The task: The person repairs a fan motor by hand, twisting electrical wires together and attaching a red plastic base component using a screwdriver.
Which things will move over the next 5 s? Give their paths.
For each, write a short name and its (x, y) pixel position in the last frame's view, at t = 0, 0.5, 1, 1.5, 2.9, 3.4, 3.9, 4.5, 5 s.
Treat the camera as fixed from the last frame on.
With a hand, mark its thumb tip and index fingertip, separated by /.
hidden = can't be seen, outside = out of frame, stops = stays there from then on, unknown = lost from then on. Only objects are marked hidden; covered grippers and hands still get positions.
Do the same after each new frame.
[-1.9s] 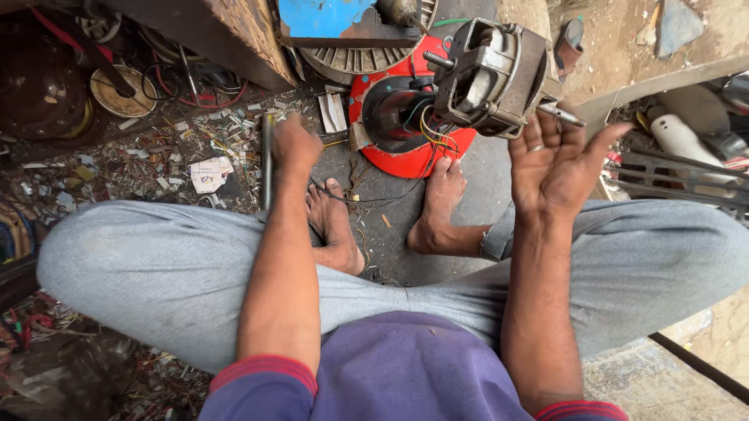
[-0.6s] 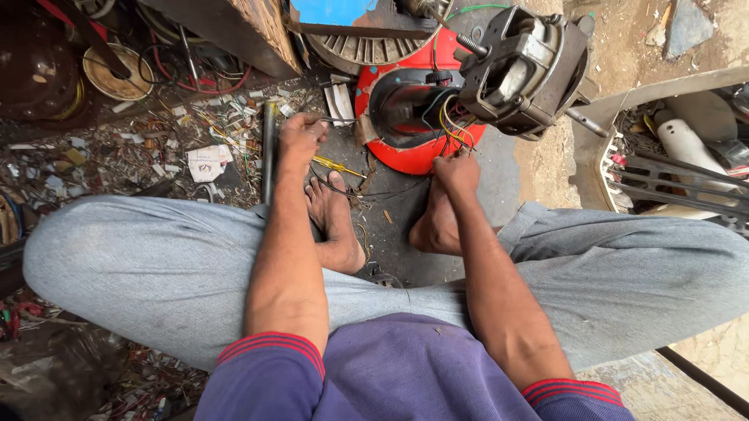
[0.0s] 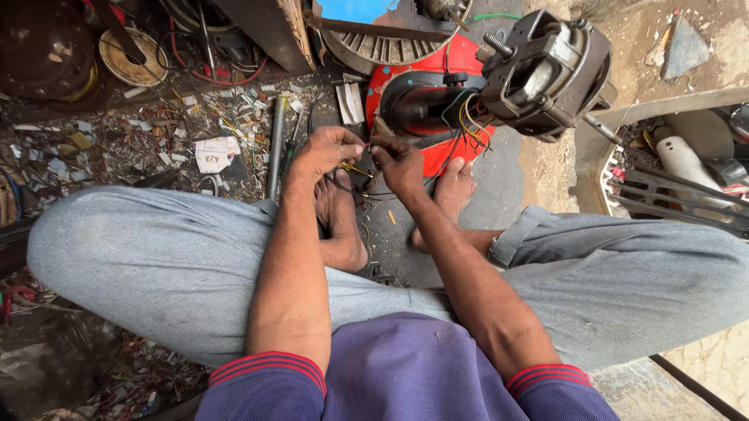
table fan with red base and exposed motor: (462, 103) (462, 103) (462, 103) (455, 95) (498, 102) (512, 109) stops
black and green power cord: (367, 164) (363, 159) (373, 169) (376, 196) (399, 199) (529, 185) outside (383, 401) outside
left hand: (360, 149)/(360, 147) (351, 142)/(349, 138) (366, 146)/(364, 139) (352, 143)/(347, 140) (321, 149)/(302, 135) (307, 132)/(294, 124) (396, 205)/(373, 178) (317, 364)/(325, 288) (277, 356)/(291, 285)
right hand: (374, 150)/(374, 140) (385, 144)/(382, 147) (378, 149)/(378, 149) (413, 122)/(434, 106) (467, 150)/(479, 151) (652, 151)/(634, 159) (671, 412)/(643, 360) (411, 402)/(419, 381) (426, 320)/(432, 295)

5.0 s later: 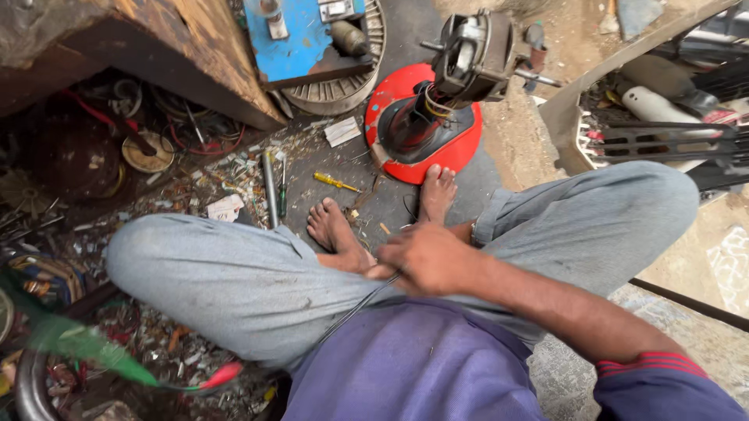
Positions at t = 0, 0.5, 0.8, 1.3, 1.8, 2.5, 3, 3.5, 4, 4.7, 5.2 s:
black and green power cord: (234, 370) (270, 210) (210, 213) (308, 186) (227, 191) (244, 203) (237, 204) (254, 207) (252, 206) (254, 212) (301, 216)
left hand: (243, 293)/(250, 251) (258, 226)/(275, 217) (192, 199)/(205, 178) (311, 191)/(299, 205) (298, 159)/(299, 165) (321, 152)/(322, 164) (338, 165)/(337, 168) (365, 178)/(365, 177) (364, 175)/(364, 175) (362, 172)/(359, 170) (392, 181)/(382, 176)
right hand: (390, 284)/(391, 263) (335, 254)/(339, 240) (396, 227)/(402, 221) (353, 201)/(356, 204) (330, 173)/(327, 160) (357, 173)/(361, 175) (364, 174)/(364, 173) (377, 170)/(376, 169) (369, 177)/(364, 165) (386, 175)/(381, 180) (392, 179)/(397, 185)

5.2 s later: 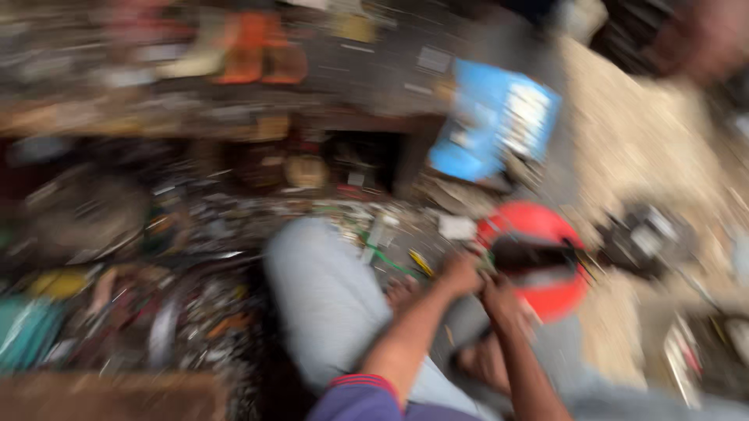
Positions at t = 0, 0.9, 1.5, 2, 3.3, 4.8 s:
black and green power cord: (392, 264) (401, 287) (379, 277) (366, 268) (375, 285) (375, 285)
black-handled metal scissors: hidden hidden hidden hidden outside (554, 240)
left hand: (483, 275)/(474, 266) (468, 283)/(461, 277) (473, 279)/(457, 270) (463, 285)/(457, 280) outside (565, 250)/(543, 247)
right hand: (482, 273)/(480, 280) (708, 352)/(557, 216) (526, 367)/(474, 311) (463, 291)/(466, 284) (496, 324)/(485, 304) (542, 302)/(549, 273)

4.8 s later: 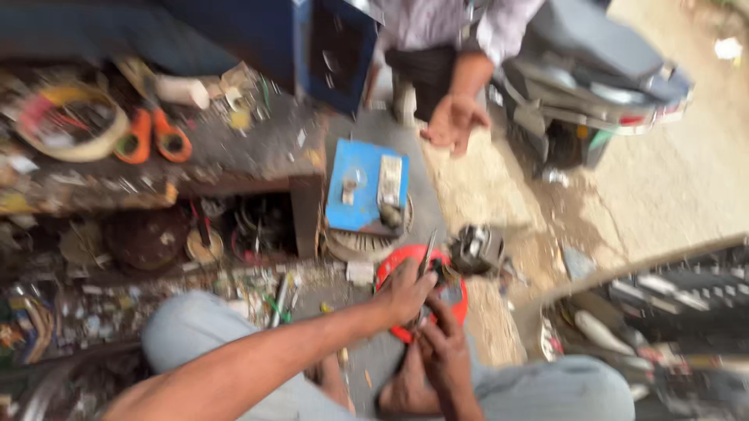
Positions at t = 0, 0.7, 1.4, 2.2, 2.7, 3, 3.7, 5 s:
black and green power cord: (281, 311) (273, 312) (271, 305) stops
black-handled metal scissors: (424, 271) (400, 340) (375, 309) (387, 300) (384, 301) (386, 305) (383, 322) (380, 322)
left hand: (431, 277)/(418, 278) (343, 301)/(347, 295) (356, 315)/(356, 305) (371, 306)/(376, 300) (376, 304)/(379, 297) stops
right hand: (419, 324)/(421, 299) (385, 364)/(400, 340) (359, 310)/(374, 305) (369, 306)/(383, 300) (373, 305)/(386, 296) (374, 312)/(388, 303) (367, 340)/(385, 317) (358, 335)/(385, 313)

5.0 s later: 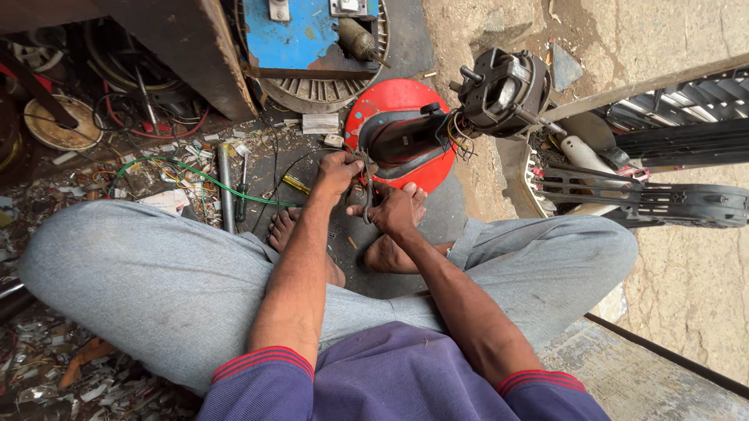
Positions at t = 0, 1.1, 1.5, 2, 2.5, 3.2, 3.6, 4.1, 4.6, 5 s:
black-handled metal scissors: (369, 193) (381, 193) (379, 195) (379, 198) (377, 198) (379, 188) (373, 197) (384, 198) (383, 204) (347, 216)
left hand: (361, 161)/(362, 161) (361, 159)/(363, 156) (366, 169)/(368, 170) (365, 166)/(366, 167) (364, 170)/(365, 171) (359, 169)/(362, 169) (360, 170)/(363, 169) (362, 170)/(362, 169) (358, 170)/(354, 166) (343, 164)/(337, 159)
right hand: (346, 212)/(374, 181) (364, 217)/(385, 182) (365, 220)/(383, 190) (364, 219)/(383, 190) (360, 221)/(380, 189) (361, 210)/(383, 185) (356, 221)/(377, 188) (373, 193)/(365, 194) (362, 218)/(381, 197) (351, 257)/(362, 218)

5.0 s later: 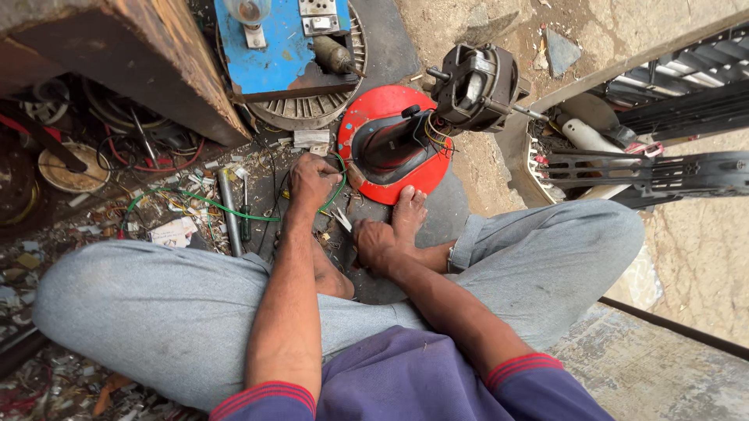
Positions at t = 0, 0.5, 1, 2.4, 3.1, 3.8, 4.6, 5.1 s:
black and green power cord: (234, 212) (231, 207) (232, 204) (336, 195) (336, 195) (308, 210) (301, 220) (319, 212)
black-handled metal scissors: (349, 228) (338, 237) (336, 242) (343, 249) stops
left hand: (339, 178)/(332, 174) (326, 176)/(323, 172) (319, 182)/(311, 182) (299, 212)/(284, 192) (304, 206)/(291, 183) (298, 206)/(284, 182) (301, 216)/(284, 190) (255, 192)/(242, 197)
right hand: (357, 267)/(365, 228) (354, 261)/(355, 250) (353, 258)/(351, 249) (423, 183)/(423, 143) (427, 172)/(428, 146) (360, 197)/(364, 185) (330, 222)/(330, 216) (384, 228)/(394, 215)

